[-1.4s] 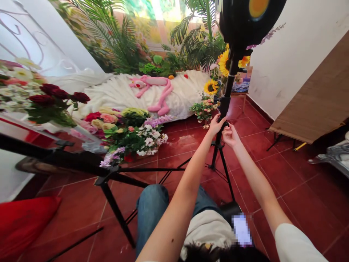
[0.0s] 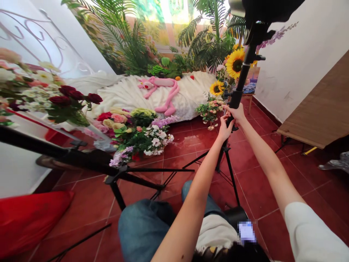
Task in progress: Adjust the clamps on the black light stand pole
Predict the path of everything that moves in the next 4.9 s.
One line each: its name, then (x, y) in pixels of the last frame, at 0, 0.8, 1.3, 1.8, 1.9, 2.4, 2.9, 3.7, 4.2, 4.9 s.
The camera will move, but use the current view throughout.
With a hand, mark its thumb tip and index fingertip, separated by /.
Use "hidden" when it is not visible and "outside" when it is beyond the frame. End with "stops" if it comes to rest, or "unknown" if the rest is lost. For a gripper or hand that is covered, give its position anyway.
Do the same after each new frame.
left hand: (233, 121)/(229, 117) (232, 118)/(231, 116) (233, 117)/(231, 116) (233, 117)/(232, 116) (233, 117)/(233, 116) (232, 118)/(232, 117) (232, 119)/(233, 119) (232, 118)/(233, 121) (232, 118)/(233, 121) (182, 160)/(182, 161)
right hand: (222, 105)/(227, 109) (230, 80)/(233, 81) (225, 86)/(230, 89) (235, 126)/(240, 120) (234, 134)/(239, 132) (238, 123)/(233, 133) (235, 131)/(237, 134) (233, 126)/(235, 132) (234, 122)/(235, 136) (236, 122)/(234, 136)

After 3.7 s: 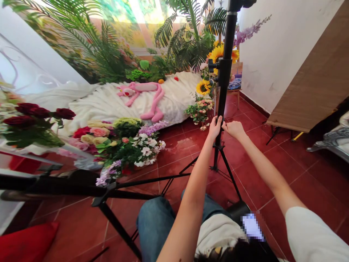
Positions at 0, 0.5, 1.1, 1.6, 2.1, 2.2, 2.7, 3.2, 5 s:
black light stand with dome lamp: (57, 185) (57, 185) (57, 185) (57, 185) outside outside outside outside outside
black light stand with round LED lamp: (221, 106) (221, 106) (220, 108) (205, 113) (153, 178) stops
left hand: (221, 115)/(222, 119) (221, 116)/(222, 118) (176, 166)/(176, 167) (38, 192)/(47, 195) (7, 163)/(19, 172) (8, 164)/(18, 175) (11, 167)/(25, 174) (5, 166)/(23, 169) (8, 164)/(22, 169)
right hand: (223, 124)/(226, 129) (224, 120)/(227, 133) (225, 119)/(226, 134) (228, 120)/(226, 132) (230, 123)/(224, 134) (225, 129)/(219, 139) (92, 162)/(106, 174) (30, 174)/(40, 170) unknown

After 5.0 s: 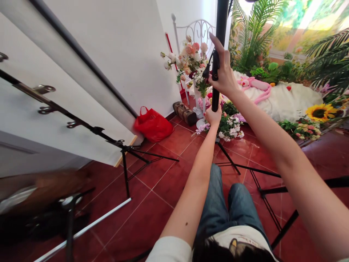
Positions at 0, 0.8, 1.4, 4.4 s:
black light stand with dome lamp: (215, 98) (216, 109) stops
left hand: (220, 103)/(218, 107) (220, 121)/(214, 118) stops

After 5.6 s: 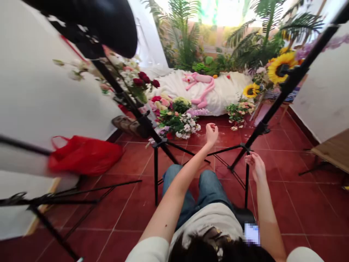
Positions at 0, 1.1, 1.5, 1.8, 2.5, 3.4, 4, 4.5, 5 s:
left hand: (215, 127)/(214, 126) (278, 112)/(272, 117) (277, 111)/(271, 115) (276, 110)/(271, 115) (281, 111)/(272, 116) (273, 122)/(269, 122) stops
right hand: (252, 155)/(250, 153) (269, 126)/(267, 129) (266, 127)/(269, 133) (263, 127)/(265, 132) (267, 132)/(268, 129) (270, 99)/(274, 91) (268, 112)/(271, 100) (265, 135)/(268, 129) (266, 128)/(264, 137)

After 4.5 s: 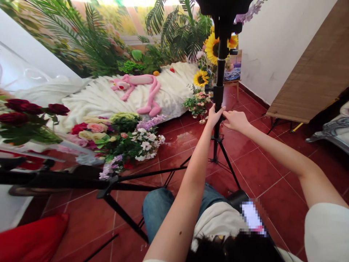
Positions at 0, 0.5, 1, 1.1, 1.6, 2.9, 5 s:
black light stand with round LED lamp: (218, 100) (218, 99) (217, 97) (217, 98) (217, 97) (217, 98) (140, 169)
right hand: (223, 122)/(223, 115) (222, 114)/(223, 124) (214, 128)/(217, 136) (220, 119)/(224, 128) (224, 111)/(223, 125) (222, 116)/(222, 117) (165, 147)/(173, 149)

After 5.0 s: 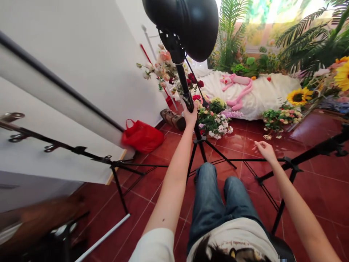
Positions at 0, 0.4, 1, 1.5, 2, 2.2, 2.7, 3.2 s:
right hand: (253, 141)/(256, 146) (201, 117)/(203, 122) (198, 112)/(198, 112) (201, 110)/(200, 110) (189, 110)/(195, 108) (184, 111)/(190, 107) (178, 96)/(184, 94) (172, 82)/(180, 80)

